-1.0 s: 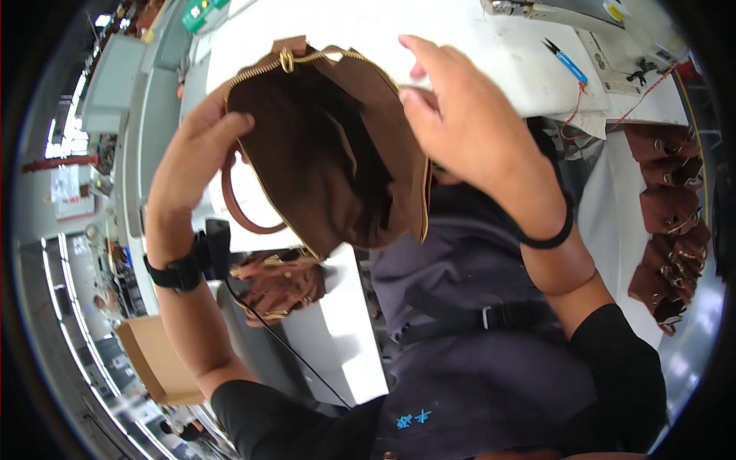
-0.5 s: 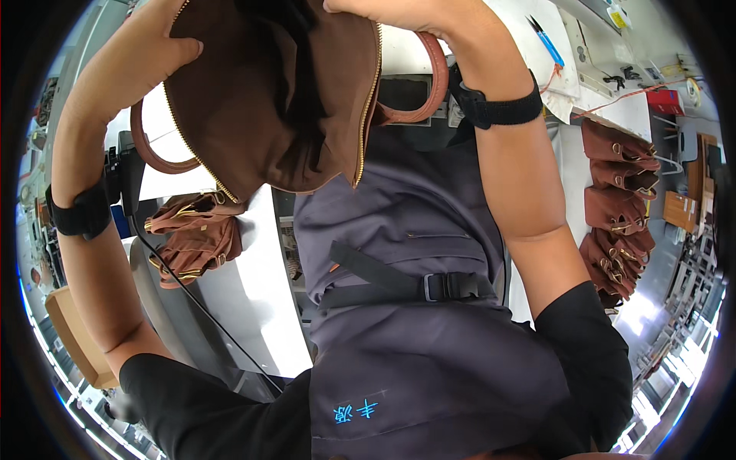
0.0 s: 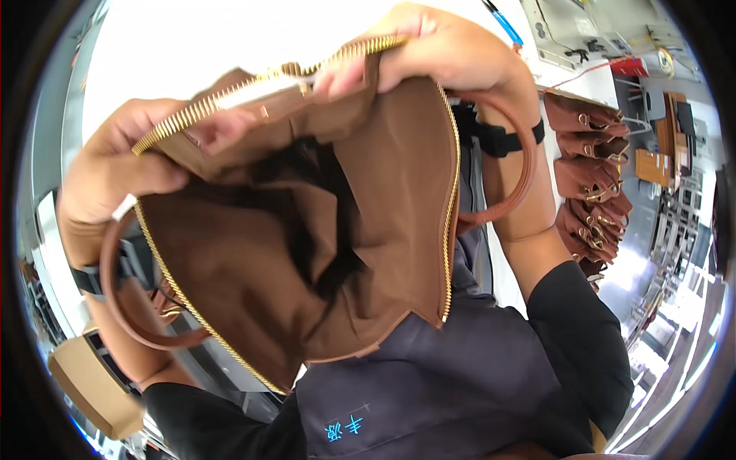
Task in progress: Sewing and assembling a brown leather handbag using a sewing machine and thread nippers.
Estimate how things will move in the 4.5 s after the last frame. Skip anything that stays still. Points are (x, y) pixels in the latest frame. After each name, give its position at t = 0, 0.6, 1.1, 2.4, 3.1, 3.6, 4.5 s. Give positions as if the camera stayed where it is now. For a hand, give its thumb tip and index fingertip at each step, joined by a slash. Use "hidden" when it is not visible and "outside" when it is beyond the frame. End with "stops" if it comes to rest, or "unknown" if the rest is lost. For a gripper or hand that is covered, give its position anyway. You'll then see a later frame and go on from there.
brown leather handbag with gold zipper: (301, 219) (310, 197) (301, 194) (304, 203) (307, 201) (307, 205) (308, 193)
left hand: (163, 185)/(219, 126) (221, 198)/(275, 173) (246, 98)/(283, 100) (235, 91)/(270, 102) (234, 89)/(268, 101) (225, 89)/(265, 102) (172, 136)/(242, 116)
right hand: (378, 82)/(339, 84) (371, 100)/(375, 110) (372, 91)/(380, 105) (381, 96)/(372, 106) (386, 98)/(377, 106) (393, 102)/(370, 107) (387, 104)/(373, 112)

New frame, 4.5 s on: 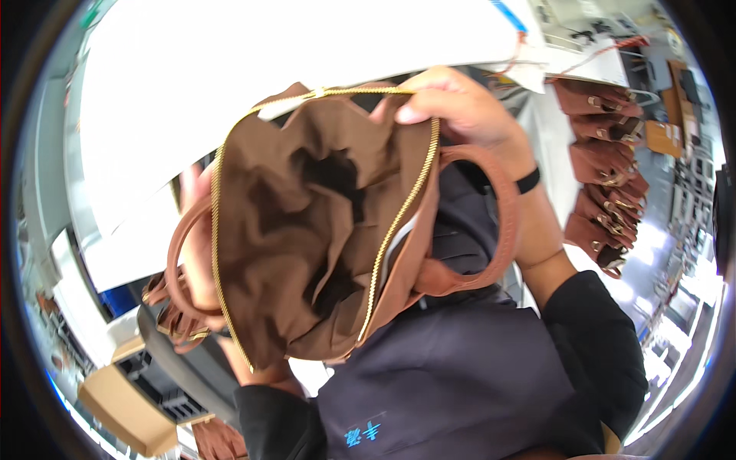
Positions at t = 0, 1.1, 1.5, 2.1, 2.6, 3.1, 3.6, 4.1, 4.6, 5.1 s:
brown leather handbag with gold zipper: (324, 219) (307, 198) (105, 70) outside (133, 7) outside outside (163, 6) (174, 72) (213, 87)
left hand: (177, 177)/(246, 145) (170, 317)/(141, 279) unknown
right hand: (397, 115)/(382, 125) (396, 97)/(403, 123) outside outside (293, 20)/outside (294, 15)/outside (266, 9)/outside (241, 6)/outside (322, 117)/(321, 103) (337, 134)/(352, 135)

